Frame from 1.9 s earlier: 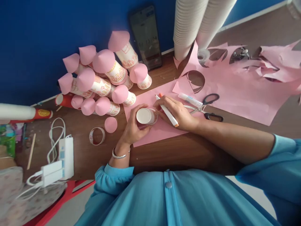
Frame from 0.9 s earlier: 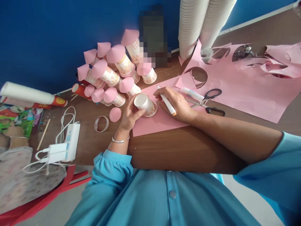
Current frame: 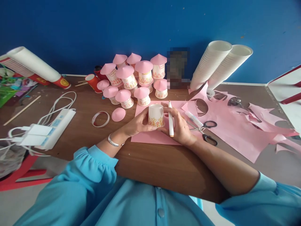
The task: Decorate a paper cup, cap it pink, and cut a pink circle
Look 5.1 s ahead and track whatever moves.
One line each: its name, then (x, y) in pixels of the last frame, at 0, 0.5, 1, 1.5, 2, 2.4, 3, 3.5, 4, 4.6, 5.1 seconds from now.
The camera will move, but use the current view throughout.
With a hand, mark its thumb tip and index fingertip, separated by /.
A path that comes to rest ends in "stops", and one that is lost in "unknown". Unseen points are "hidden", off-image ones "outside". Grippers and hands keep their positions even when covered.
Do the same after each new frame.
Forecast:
white marker with orange end: (171, 121) (170, 120) (176, 118) (176, 119) (179, 121) (183, 125) (178, 127) (176, 129) (174, 131) (173, 132) (172, 134)
left hand: (157, 129)/(162, 107) (156, 131)/(160, 107) (156, 131)/(159, 109) (157, 133)/(159, 107) (157, 132)/(158, 108) (158, 133)/(158, 108) (156, 129)/(157, 108) (160, 134)/(159, 107) (157, 131)/(158, 107) (154, 132)/(160, 108) (157, 136)/(161, 112)
right hand: (157, 128)/(162, 109) (156, 130)/(160, 110) (165, 120)/(166, 106) (168, 119)/(164, 107) (169, 119)/(168, 110) (171, 120)/(171, 114) (167, 124)/(168, 115) (165, 128)/(165, 119) (164, 130)/(163, 120) (164, 130)/(160, 120) (163, 132)/(159, 122)

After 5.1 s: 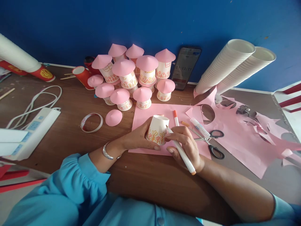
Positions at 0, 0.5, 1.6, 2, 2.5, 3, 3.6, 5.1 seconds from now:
white marker with orange end: (182, 152) (184, 149) (191, 145) (191, 145) (189, 147) stops
left hand: (161, 150)/(165, 119) (162, 144)/(165, 123) (163, 143)/(162, 120) (164, 146)/(163, 118) (165, 149)/(164, 115) (166, 149)/(164, 112) (167, 149)/(165, 115) (167, 149)/(164, 116)
right hand: (169, 147)/(166, 136) (173, 150)/(168, 132) (172, 133)/(171, 131) (172, 135)/(172, 132) (172, 136)/(169, 134) stops

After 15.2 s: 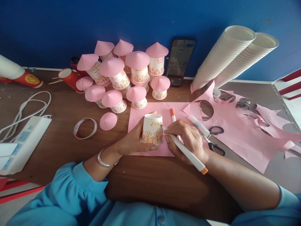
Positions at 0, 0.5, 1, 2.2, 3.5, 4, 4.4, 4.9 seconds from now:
white marker with orange end: (185, 150) (185, 153) (185, 159) (180, 163) (179, 157) (179, 156) (180, 154) (181, 158)
right hand: (167, 135)/(165, 137) (167, 137)/(164, 138) (166, 142)/(163, 144) (162, 144)/(160, 146) (163, 139)/(159, 141) (164, 139)/(160, 140) (166, 138)/(161, 138) (164, 140)/(160, 141)

